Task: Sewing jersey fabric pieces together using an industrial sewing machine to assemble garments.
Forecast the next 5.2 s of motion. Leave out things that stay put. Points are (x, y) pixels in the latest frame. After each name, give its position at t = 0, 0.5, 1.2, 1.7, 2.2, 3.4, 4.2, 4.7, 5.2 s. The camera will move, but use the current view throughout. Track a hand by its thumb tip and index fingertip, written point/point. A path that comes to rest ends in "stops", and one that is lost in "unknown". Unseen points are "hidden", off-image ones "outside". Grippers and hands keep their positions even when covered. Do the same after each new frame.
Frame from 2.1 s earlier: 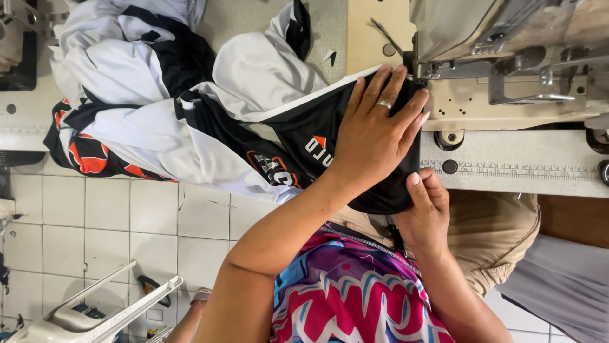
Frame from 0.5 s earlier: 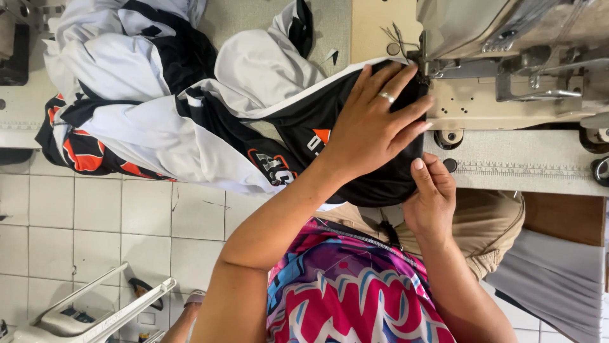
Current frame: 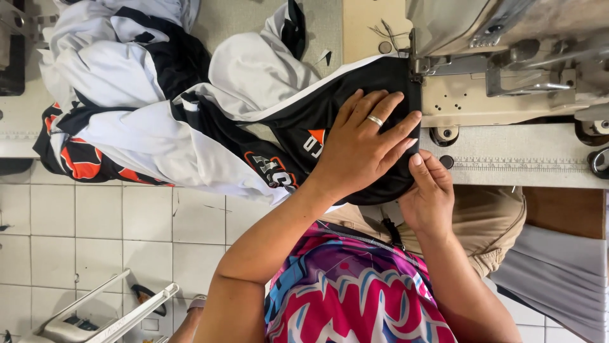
black and white jersey with orange print: (290, 122) (292, 115) (285, 116) (286, 115) (313, 114) (298, 117) (290, 108) (319, 121) (319, 108)
left hand: (413, 137)/(421, 113) (409, 131)/(420, 111) (401, 113)/(413, 101) (369, 97)/(389, 85) (382, 206)/(371, 202) (413, 111)/(393, 91) (413, 98)/(396, 50) (314, 93)/(285, 51) (326, 91)/(302, 42)
right hand: (416, 154)/(404, 150) (414, 142)/(405, 141) (405, 147)/(400, 146) (403, 174)/(408, 160) (399, 184)/(406, 183) (412, 153)/(407, 160) (406, 125)/(413, 142) (395, 188)/(400, 187) (392, 209)/(400, 188)

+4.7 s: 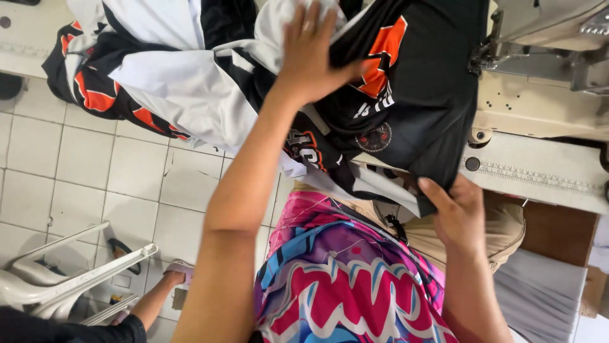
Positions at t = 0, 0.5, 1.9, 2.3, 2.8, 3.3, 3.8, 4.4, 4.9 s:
black and white jersey with orange print: (366, 95) (379, 78) (362, 73) (355, 70) (356, 71) (360, 69) (357, 75) (360, 74) (372, 74)
left hand: (371, 64)/(350, 14) (397, 59)/(387, 1) (449, 137)/(450, 133) (445, 121)/(453, 121) (440, 110)/(462, 105) (437, 121)/(474, 84) (450, 130)/(472, 113) (447, 116)/(453, 123) (438, 134)/(448, 138)
right hand: (427, 177)/(431, 178) (423, 197)/(435, 178) (454, 190)/(455, 149) (462, 174)/(462, 130) (479, 152)/(477, 110) (488, 134)/(482, 94) (492, 123)/(478, 83) (482, 129)/(476, 124) (494, 126)/(466, 129)

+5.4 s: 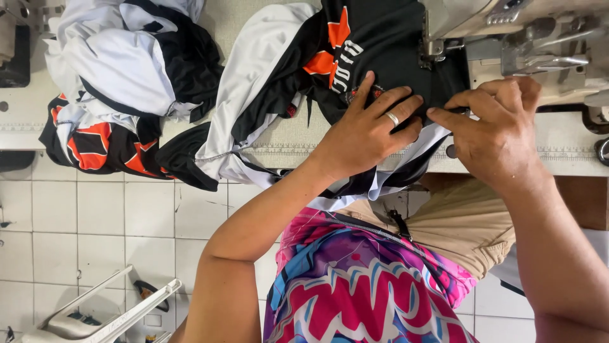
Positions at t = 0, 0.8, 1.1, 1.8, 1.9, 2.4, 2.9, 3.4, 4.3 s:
black and white jersey with orange print: (328, 92) (331, 86) (329, 84) (325, 79) (323, 83) (325, 85) (325, 85) (334, 82) (328, 88)
left hand: (404, 122)/(413, 124) (408, 108)/(421, 109) (422, 136)/(426, 99) (424, 138)/(429, 84) (424, 135)/(430, 81) (428, 142)/(433, 82) (387, 116)/(405, 88) (397, 99)/(406, 99) (396, 104)/(411, 92)
right hand: (468, 105)/(431, 112) (451, 93)/(436, 85) (462, 89)/(447, 74) (447, 137)/(444, 123) (403, 186)/(398, 169) (506, 161)/(518, 139) (416, 119)/(407, 109) (419, 138)/(417, 138) (433, 121)/(439, 119)

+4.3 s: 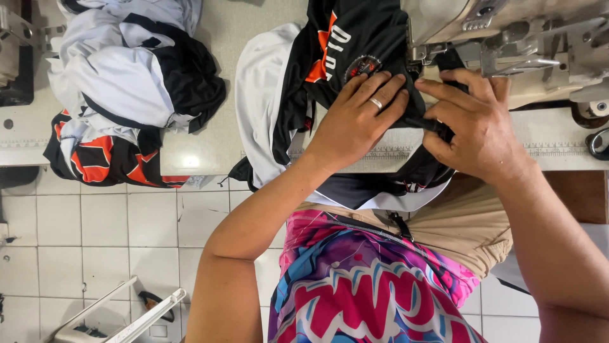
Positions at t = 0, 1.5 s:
left hand: (390, 108)/(404, 96) (414, 127)/(416, 84)
right hand: (427, 124)/(433, 121) (459, 111)/(427, 81)

